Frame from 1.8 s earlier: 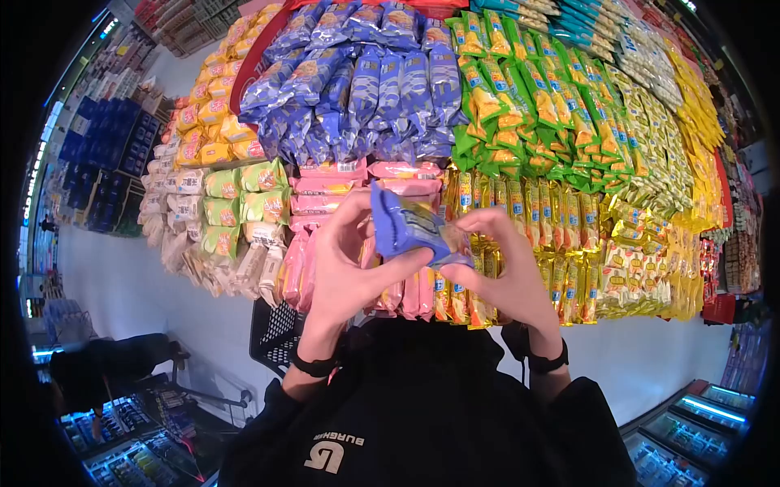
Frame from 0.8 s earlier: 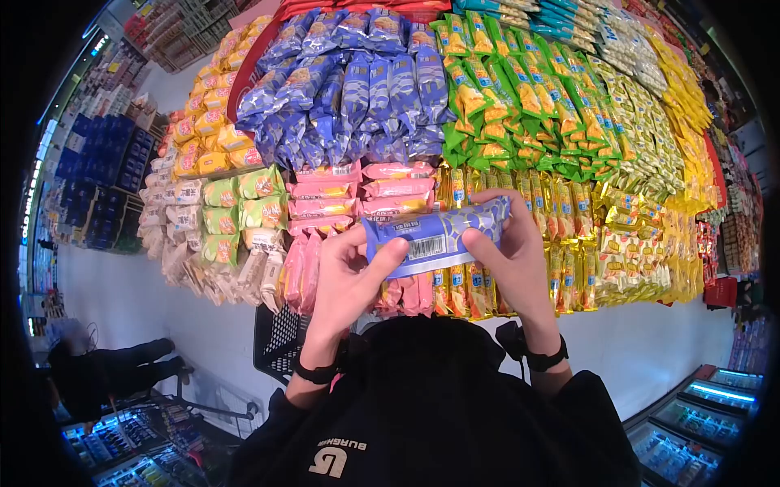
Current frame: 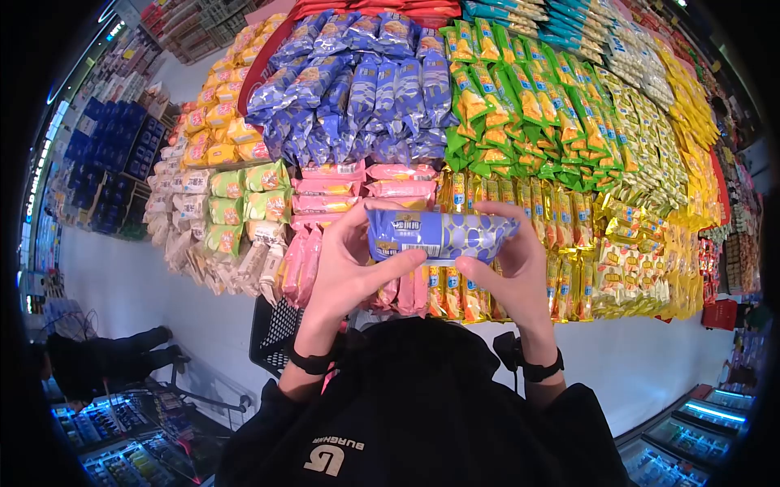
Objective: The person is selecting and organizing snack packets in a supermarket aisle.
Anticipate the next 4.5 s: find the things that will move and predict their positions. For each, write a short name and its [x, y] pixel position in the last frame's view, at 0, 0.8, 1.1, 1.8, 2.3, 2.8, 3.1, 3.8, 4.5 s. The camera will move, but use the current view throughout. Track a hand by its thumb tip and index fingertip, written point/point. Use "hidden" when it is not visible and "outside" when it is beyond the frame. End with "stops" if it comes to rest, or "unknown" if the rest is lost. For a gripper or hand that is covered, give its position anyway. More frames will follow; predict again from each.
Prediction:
blue snack packet: [439, 235] [411, 246] [396, 273] [421, 242] [444, 263] [444, 239] [410, 223] [450, 208] [494, 232]
left hand: [421, 256]/[410, 221] [387, 262]/[379, 215] [387, 271]/[396, 233] [427, 272]/[412, 219] [448, 297]/[463, 247] [447, 300]/[433, 241] [426, 277]/[399, 233] [476, 290]/[472, 227] [496, 254]/[484, 216]
right hand: [460, 260]/[478, 215] [424, 270]/[448, 201] [409, 295]/[415, 223] [464, 268]/[475, 248] [483, 264]/[484, 238] [466, 238]/[461, 218] [447, 249]/[426, 208] [463, 264]/[478, 205] [534, 289]/[545, 246]

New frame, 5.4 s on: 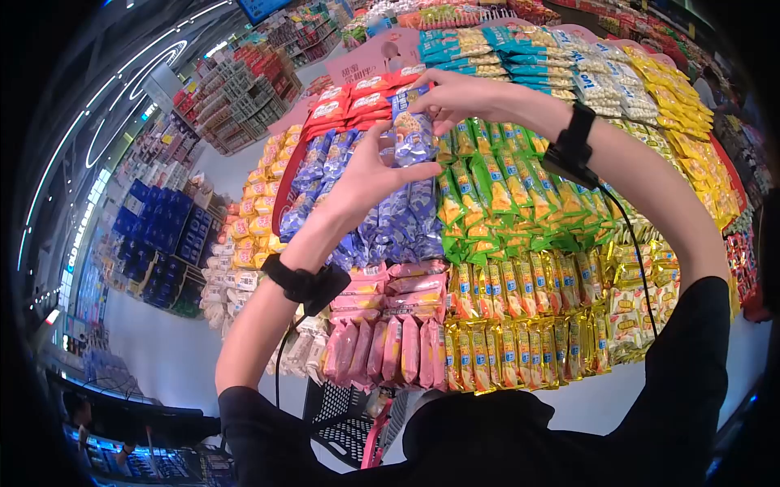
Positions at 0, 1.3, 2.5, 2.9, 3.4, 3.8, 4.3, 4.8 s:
blue snack packet: [412, 127] [415, 138] [417, 143] [412, 141] hidden hidden hidden hidden
black shopping basket with pink handle: [347, 420] [347, 420] [347, 420] [347, 420] [347, 420] [347, 420] [347, 420] [339, 449]
left hand: [435, 167]/[401, 124] [422, 159]/[417, 148] [426, 168]/[418, 163] [421, 165]/[415, 160] [420, 161]/[421, 154] unknown
right hand: [406, 109]/[416, 96] [420, 134]/[412, 120] [415, 139]/[410, 130] [416, 140]/[415, 134] [418, 146]/[412, 139] unknown

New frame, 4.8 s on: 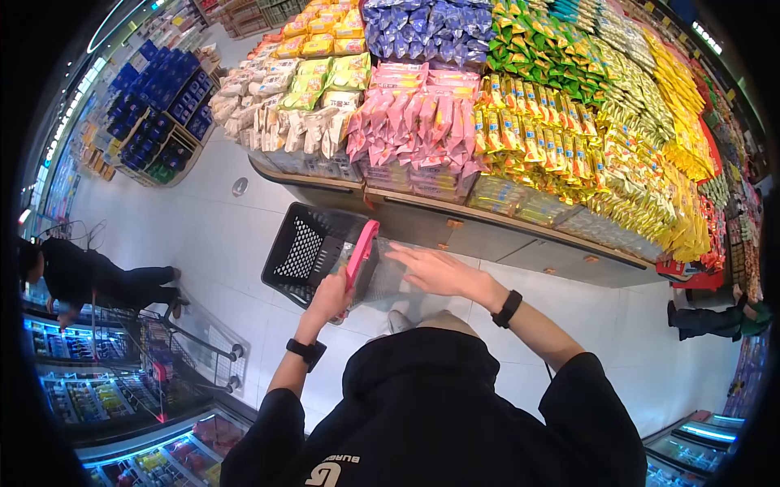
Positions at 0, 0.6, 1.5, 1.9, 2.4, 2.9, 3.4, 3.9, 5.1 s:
black shopping basket with pink handle: [317, 258] [364, 266] [378, 269] [383, 278] [383, 278] [383, 278] [383, 278] [383, 278] [377, 274]
pink snack packet: hidden hidden [398, 255] [398, 255] [403, 256] [399, 263] [372, 256] [384, 208] [570, 165]
left hand: [354, 289]/[344, 277] [429, 304]/[415, 289] [357, 310]/[353, 304] [369, 285]/[369, 281] [383, 271]/[384, 271] [382, 279]/[381, 279] [373, 257]/[371, 261] [378, 211]/[382, 199] [492, 242]/[479, 223]
right hand: [409, 279]/[392, 253] [449, 321]/[444, 296] [415, 289]/[420, 277] [391, 279]/[395, 279] [398, 265]/[395, 264] [398, 271]/[403, 270] [370, 265]/[377, 266] [397, 228]/[406, 213] [563, 171]/[570, 142]

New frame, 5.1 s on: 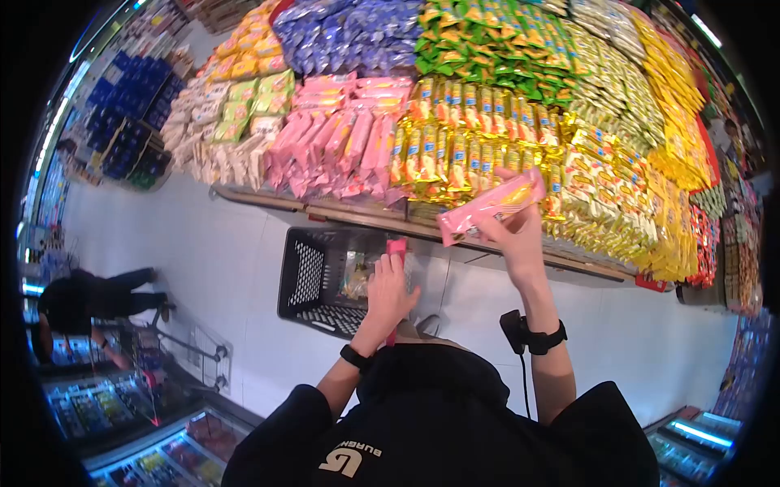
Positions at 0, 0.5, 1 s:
black shopping basket with pink handle: [338, 281] [321, 278] [294, 268]
pink snack packet: [491, 207] [472, 200] [444, 185]
left hand: [415, 278]/[399, 259] [366, 301]/[359, 281] [318, 299]/[309, 280]
right hand: [474, 219]/[497, 173] [457, 211]/[474, 173] [440, 186]/[445, 179]

